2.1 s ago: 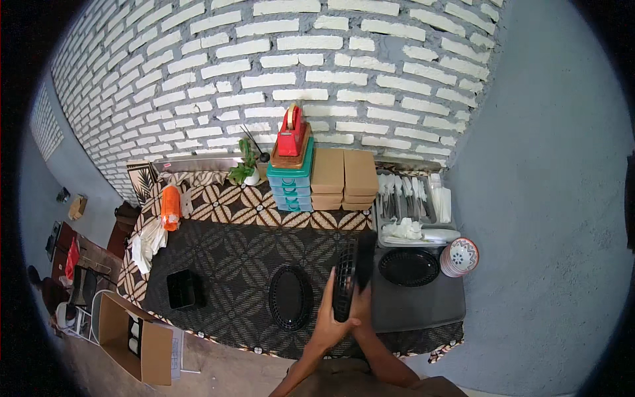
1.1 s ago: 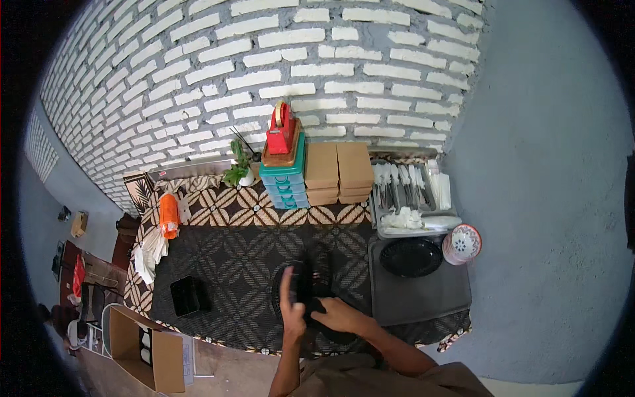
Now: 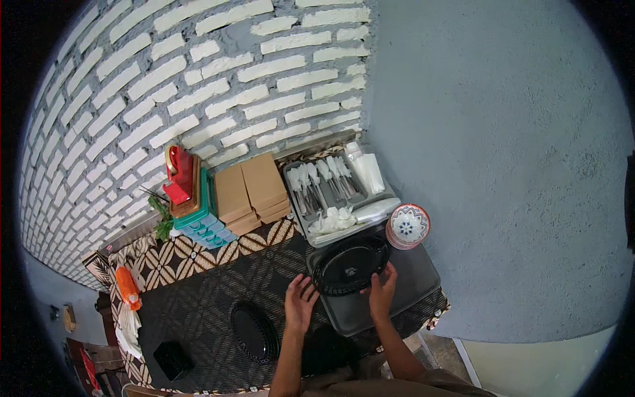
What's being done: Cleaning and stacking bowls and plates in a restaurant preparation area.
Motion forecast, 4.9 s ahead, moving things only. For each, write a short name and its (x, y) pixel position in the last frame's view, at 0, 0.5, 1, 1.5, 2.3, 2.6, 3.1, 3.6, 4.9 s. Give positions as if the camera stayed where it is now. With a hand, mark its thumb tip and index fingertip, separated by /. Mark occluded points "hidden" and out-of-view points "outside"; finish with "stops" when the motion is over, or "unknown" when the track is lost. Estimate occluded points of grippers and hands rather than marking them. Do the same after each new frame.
black oval plastic basket plate: (254, 331) (254, 331) (255, 329) (258, 334) (267, 336) (263, 336) (271, 335) (247, 319) (251, 328)
black wiping cloth: (327, 350) (327, 350) (327, 350) (322, 355) (259, 313) (248, 296) (273, 287) (249, 332) (308, 357)
left hand: (292, 284)/(302, 275) (314, 288)/(312, 280) (256, 346)/(239, 342) (248, 343)/(232, 336) (250, 343)/(257, 328) (246, 342)/(253, 329) (255, 345)/(264, 328) (226, 341)/(249, 318) (251, 353)/(232, 308)
right hand: (372, 276)/(384, 263) (366, 278)/(380, 263) (270, 343)/(271, 321) (302, 344)/(297, 324) (276, 341)/(263, 322) (261, 334)/(246, 304) (272, 285)/(287, 283) (258, 365)/(241, 345) (277, 355)/(281, 343)

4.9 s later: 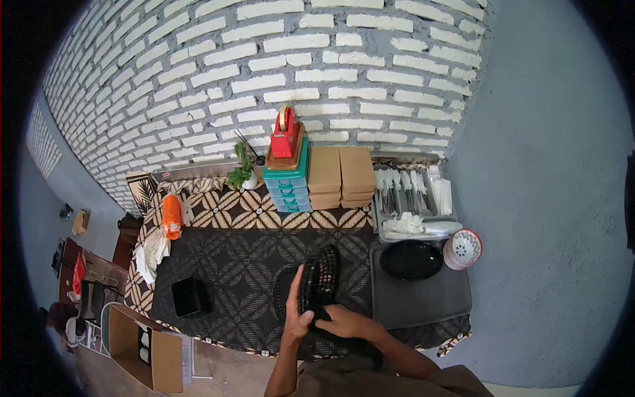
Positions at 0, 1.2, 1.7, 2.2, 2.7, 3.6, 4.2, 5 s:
black oval plastic basket plate: (319, 285) (410, 260) stops
black oval plastic basket plate: (285, 294) (285, 294) (285, 294) (293, 293) (302, 292) (311, 288) (333, 303) (338, 294)
black wiping cloth: (342, 335) (355, 333) (355, 333) (355, 333) (343, 338) (325, 290) (339, 259) (367, 260)
left hand: (309, 308)/(298, 265) (374, 265)/(369, 262) (347, 280)/(347, 270) (289, 316)/(278, 304) (287, 307)/(286, 294) (294, 293)/(307, 284) (314, 305)/(327, 302) (314, 301)/(317, 287)
right hand: (315, 324)/(320, 315) (421, 280)/(439, 274) (377, 282)/(386, 268) (307, 313)/(316, 293) (340, 341)/(341, 319) (320, 327)/(322, 308) (331, 280)/(334, 261) (382, 250)/(376, 254)

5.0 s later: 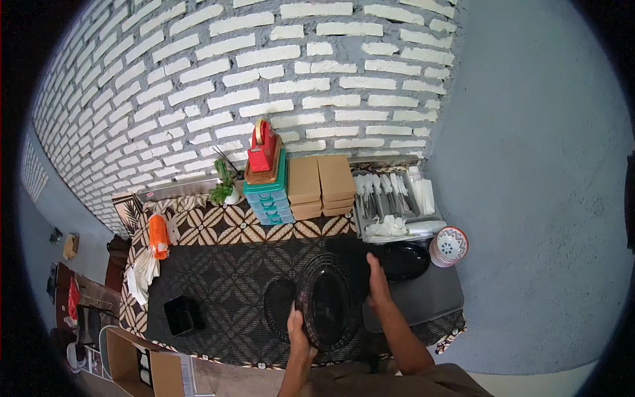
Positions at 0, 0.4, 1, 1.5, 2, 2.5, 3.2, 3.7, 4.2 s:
black oval plastic basket plate: (326, 302) (316, 295) (324, 295) (340, 299) (395, 265) stops
black oval plastic basket plate: (282, 308) (282, 308) (282, 308) (282, 308) (282, 308) (282, 308) (287, 306) (294, 302) (280, 304)
black wiping cloth: (353, 266) (338, 282) (340, 344) (342, 358) (342, 358) (342, 358) (342, 358) (338, 347) (341, 285)
left hand: (303, 310)/(305, 297) (342, 324)/(316, 294) (325, 319)/(311, 276) (311, 290)/(320, 287) (354, 270)/(356, 265) (359, 273)/(355, 264) (279, 325)/(269, 316) (274, 312)/(281, 301) (260, 314)/(271, 305)
right hand: (366, 256)/(361, 260) (332, 300)/(337, 282) (316, 328)/(316, 317) (363, 294)/(361, 284) (410, 282)/(421, 275) (411, 277)/(427, 273) (301, 324)/(306, 303) (336, 353)/(342, 340) (342, 299)/(348, 285)

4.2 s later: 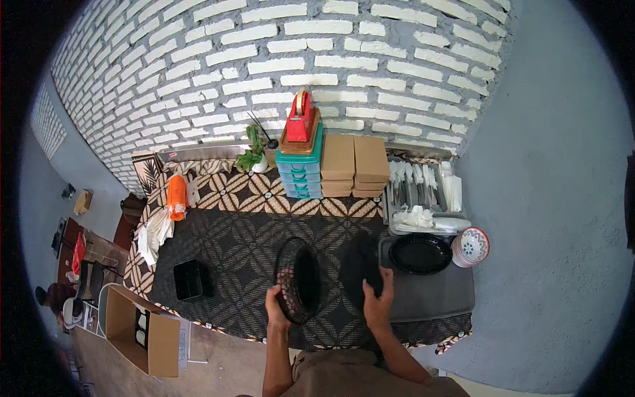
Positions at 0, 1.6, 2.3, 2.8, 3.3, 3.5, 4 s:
black oval plastic basket plate: (298, 280) (338, 285) (326, 268) (354, 280) (345, 280) (333, 264) (358, 272)
black wiping cloth: (361, 268) (347, 254) (355, 281) (373, 259) (351, 260) (344, 320) (362, 319)
left hand: (276, 288)/(288, 279) (324, 289)/(336, 289) (298, 267)/(303, 256) (359, 307)/(340, 272) (347, 301)/(332, 274) (325, 288)/(314, 264) (326, 263)/(341, 265)
right hand: (364, 282)/(371, 269) (331, 280)/(339, 252) (357, 278)/(354, 281) (358, 267)/(371, 258) (348, 270)/(357, 256) (322, 310)/(325, 296) (381, 278)/(387, 264)

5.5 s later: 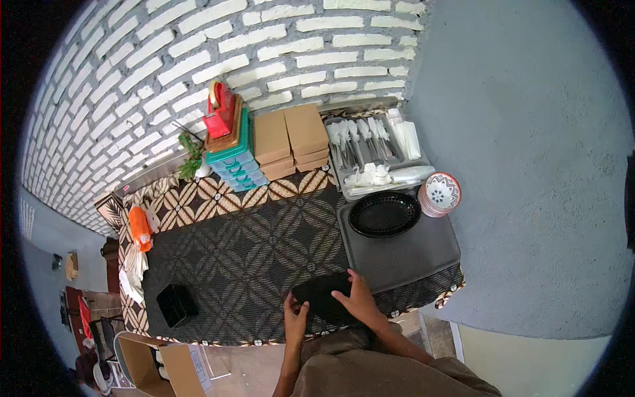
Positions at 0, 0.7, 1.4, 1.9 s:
black wiping cloth: (324, 297) (348, 312) (414, 267) (392, 262)
left hand: (306, 302)/(293, 294) (344, 304)/(341, 284) (376, 282)/(391, 270) (387, 282)/(384, 262)
right hand: (333, 292)/(350, 271) (353, 307)/(353, 290) (411, 298)/(407, 278) (389, 277)/(393, 257)

